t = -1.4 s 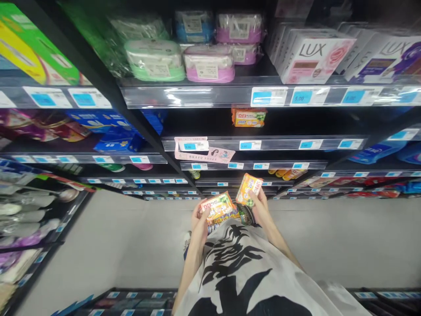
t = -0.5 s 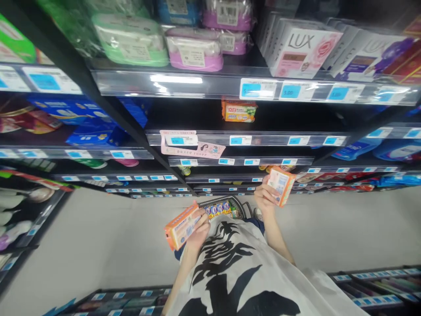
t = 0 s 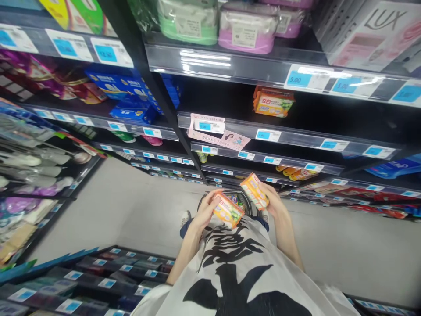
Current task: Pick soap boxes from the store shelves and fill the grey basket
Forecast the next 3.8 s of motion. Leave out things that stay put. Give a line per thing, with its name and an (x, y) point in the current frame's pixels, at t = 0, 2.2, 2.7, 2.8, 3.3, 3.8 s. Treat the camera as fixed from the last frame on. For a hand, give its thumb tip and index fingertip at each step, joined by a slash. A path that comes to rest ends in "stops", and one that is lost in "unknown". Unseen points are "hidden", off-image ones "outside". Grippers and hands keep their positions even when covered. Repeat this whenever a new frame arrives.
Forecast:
orange wrapped soap bar: (255, 191) hidden hidden hidden (279, 95) (279, 95)
orange wrapped soap bar: (227, 211) (230, 215) (220, 209) (210, 212) (218, 199) (277, 165)
left hand: (221, 197)/(223, 192) (225, 203)/(225, 200) (207, 194)/(214, 192) (204, 193)/(212, 193) (204, 185)/(209, 187) (228, 206)/(235, 199)

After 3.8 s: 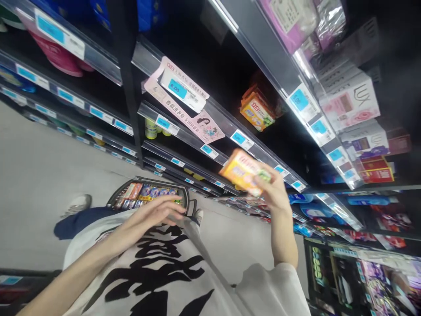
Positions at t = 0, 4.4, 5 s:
orange wrapped soap bar: hidden (239, 228) (215, 296)
left hand: (169, 206)/(181, 197) (236, 230)/(220, 214) (202, 304)/(195, 270)
right hand: (250, 177)/(247, 162) (227, 239)/(226, 226) (213, 304)/(207, 264)

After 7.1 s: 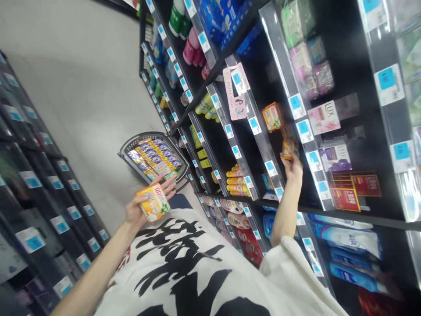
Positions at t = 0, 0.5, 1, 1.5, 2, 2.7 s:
orange wrapped soap bar: (288, 149) (289, 144) (290, 137) stops
orange wrapped soap bar: (153, 203) (164, 191) (153, 197) (154, 211) (171, 206) (158, 214)
left hand: (150, 195)/(159, 175) (161, 186)/(161, 167) (149, 193)/(160, 169) (157, 210)/(165, 184) (159, 195)/(165, 195) (152, 197)/(163, 196)

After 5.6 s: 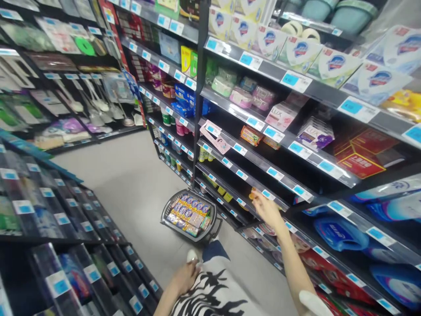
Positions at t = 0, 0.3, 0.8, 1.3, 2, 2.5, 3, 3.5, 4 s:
orange wrapped soap bar: hidden hidden hidden (202, 214) (201, 221) (200, 219) (191, 230) (191, 226) (196, 220)
right hand: (254, 202)/(250, 193) (253, 228)/(250, 219) (240, 235)/(239, 217) (207, 233)/(211, 217) (199, 229)/(203, 215) (197, 225)/(203, 215) (193, 238)/(195, 225) (197, 224)/(192, 229) (199, 228)/(203, 219)

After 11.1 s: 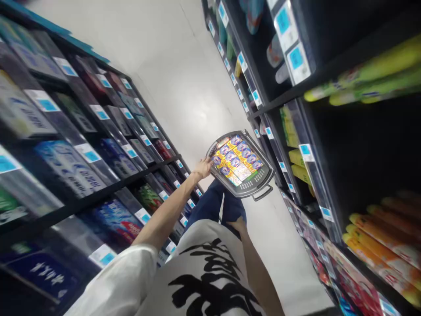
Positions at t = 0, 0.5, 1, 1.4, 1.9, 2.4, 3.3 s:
orange wrapped soap bar: hidden hidden hidden hidden hidden (267, 251) outside
left hand: (209, 170)/(214, 165) (223, 150)/(229, 144) (228, 150)/(232, 145) (229, 147)/(234, 142) (219, 172)/(218, 157) (263, 265)/(263, 234) outside

